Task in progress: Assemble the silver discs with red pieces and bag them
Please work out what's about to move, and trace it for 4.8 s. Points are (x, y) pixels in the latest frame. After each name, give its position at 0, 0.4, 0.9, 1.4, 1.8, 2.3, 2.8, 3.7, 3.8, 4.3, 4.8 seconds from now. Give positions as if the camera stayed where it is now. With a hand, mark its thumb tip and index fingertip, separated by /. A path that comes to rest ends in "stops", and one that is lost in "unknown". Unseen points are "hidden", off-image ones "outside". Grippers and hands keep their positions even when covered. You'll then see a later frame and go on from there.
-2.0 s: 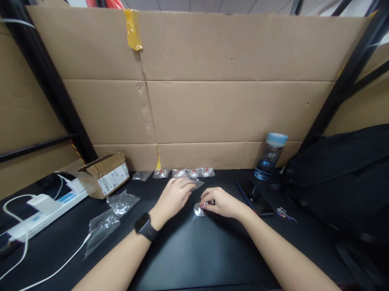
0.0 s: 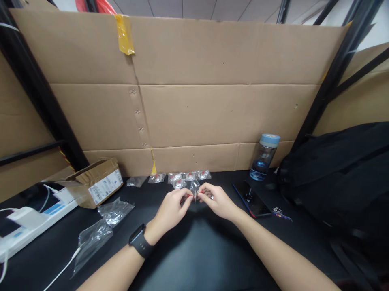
silver disc with red piece: (197, 196) (197, 197) (195, 197) (199, 193) (201, 196) (199, 198) (206, 199) (210, 206) stops
silver disc: (194, 196) (194, 197) (194, 197) (198, 193) (199, 196) (197, 198) (205, 200) (209, 206) stops
small clear plastic bag: (194, 187) (194, 187) (194, 187) (194, 187) (194, 187) (192, 190) (198, 198) (198, 200) (199, 204) (203, 208) (205, 212)
left hand: (191, 196)/(193, 199) (192, 197)/(195, 200) (192, 198)/(194, 199) (191, 208)/(192, 199) (194, 211)/(194, 202) (196, 212)/(196, 207) (200, 221)/(209, 216) (199, 223)/(208, 215) (198, 219)/(205, 211) (195, 213)/(199, 207) (192, 213)/(195, 215)
right hand: (198, 194)/(200, 197) (198, 195)/(199, 196) (197, 196)/(192, 190) (196, 201)/(193, 188) (195, 205)/(192, 192) (195, 207)/(191, 194) (206, 206)/(201, 195) (208, 215)/(205, 209) (208, 215)/(205, 208) stops

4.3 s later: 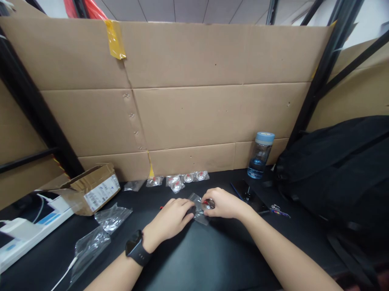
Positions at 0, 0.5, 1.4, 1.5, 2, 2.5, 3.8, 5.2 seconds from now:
silver disc with red piece: (209, 204) (208, 204) (205, 208) (205, 207) (205, 208) (207, 207) (203, 205) (198, 202)
silver disc: (208, 205) (207, 205) (205, 208) (205, 208) (204, 209) (206, 207) (203, 206) (198, 203)
small clear plastic bag: (198, 209) (201, 213) (196, 203) (195, 202) (192, 199) (190, 203) (188, 199) (184, 198)
left hand: (193, 214)/(197, 208) (190, 214)/(194, 217) (196, 231)/(202, 224) (196, 231)/(203, 220) (198, 229)/(202, 216) (195, 227)/(201, 219) (196, 229)/(201, 210) (194, 224)/(204, 209)

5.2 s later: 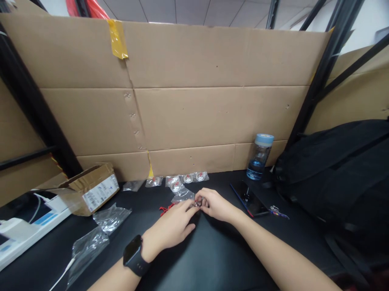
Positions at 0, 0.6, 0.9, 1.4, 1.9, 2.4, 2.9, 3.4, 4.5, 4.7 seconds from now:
silver disc with red piece: (198, 203) (197, 203) (196, 204) (197, 200) (195, 197) (196, 199) (196, 198) (192, 197) stops
silver disc: (198, 204) (197, 204) (196, 205) (196, 201) (194, 198) (196, 200) (196, 199) (192, 198) stops
small clear plastic bag: (185, 198) (186, 198) (185, 198) (188, 197) (190, 198) (197, 203) (196, 199) (192, 197) stops
left hand: (194, 224)/(204, 210) (192, 229)/(201, 213) (193, 232)/(202, 214) (193, 235)/(202, 218) (193, 234)/(202, 218) (187, 211)/(195, 201) (188, 198)/(188, 201) (188, 193)/(186, 197) (191, 196)/(192, 191) (192, 198)/(194, 194)
right hand: (204, 208)/(197, 203) (204, 206)/(200, 201) (201, 207)/(196, 202) (198, 208)/(196, 198) (197, 202)/(195, 195) (208, 198)/(197, 198) (203, 206)/(197, 197) (197, 198)/(196, 199) (197, 195)/(194, 193) (196, 198)/(193, 196)

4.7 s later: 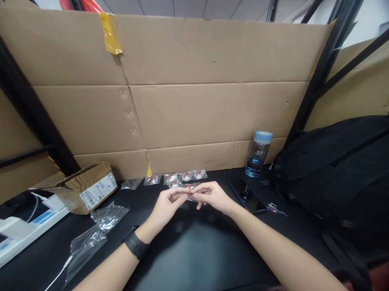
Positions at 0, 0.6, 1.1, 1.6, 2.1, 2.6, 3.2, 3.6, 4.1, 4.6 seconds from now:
silver disc with red piece: (190, 193) (190, 185) (190, 197) (194, 199) (191, 197) (191, 195) (158, 175) (149, 190) hidden hidden
silver disc: (190, 194) (189, 186) (190, 198) (193, 200) (191, 198) (192, 196) (159, 175) (150, 190) hidden hidden
small clear plastic bag: (190, 195) (191, 184) (193, 197) (200, 200) (190, 199) (185, 197) (150, 178) (142, 193) (152, 197) (153, 194)
left hand: (189, 196)/(191, 192) (187, 193)/(181, 185) (190, 195)/(191, 191) (191, 198)/(189, 185) (192, 200)/(187, 184) (183, 203)/(193, 189) (160, 177)/(159, 174) (150, 186)/(152, 184) (162, 189)/(160, 191) (162, 198)/(167, 189)
right hand: (194, 196)/(190, 195) (195, 189)/(194, 192) (194, 192)/(199, 198) (194, 192)/(192, 190) (192, 202)/(190, 190) (196, 192)/(196, 184) (194, 195)/(192, 188) (195, 195)/(193, 190) (199, 196)/(195, 195) (203, 199)/(198, 187)

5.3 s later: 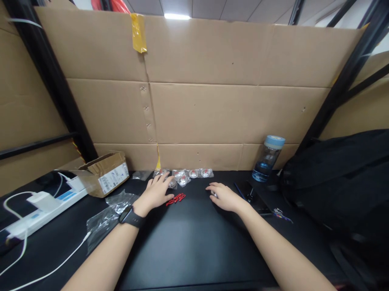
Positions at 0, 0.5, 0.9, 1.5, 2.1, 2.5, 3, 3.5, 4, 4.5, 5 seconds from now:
silver disc: (215, 194) (217, 192) (216, 190) (212, 193) (210, 192) (207, 192) (200, 193) stops
small red piece: hidden hidden (184, 197) (188, 200) (188, 189) (189, 192) (196, 195) stops
left hand: (172, 194)/(175, 179) (177, 208)/(179, 203) (182, 202)/(187, 196) (184, 199)/(191, 201) (186, 190)/(191, 190) (191, 192)/(194, 189) (197, 195)/(198, 195) (197, 193)/(198, 190) (195, 193)/(197, 194) stops
right hand: (211, 196)/(206, 190) (220, 196)/(214, 193) (214, 193)/(211, 191) (208, 198)/(205, 193) (207, 198)/(203, 193) (204, 199)/(200, 190) (199, 199)/(198, 188) (198, 198)/(199, 186) (198, 199)/(199, 187) stops

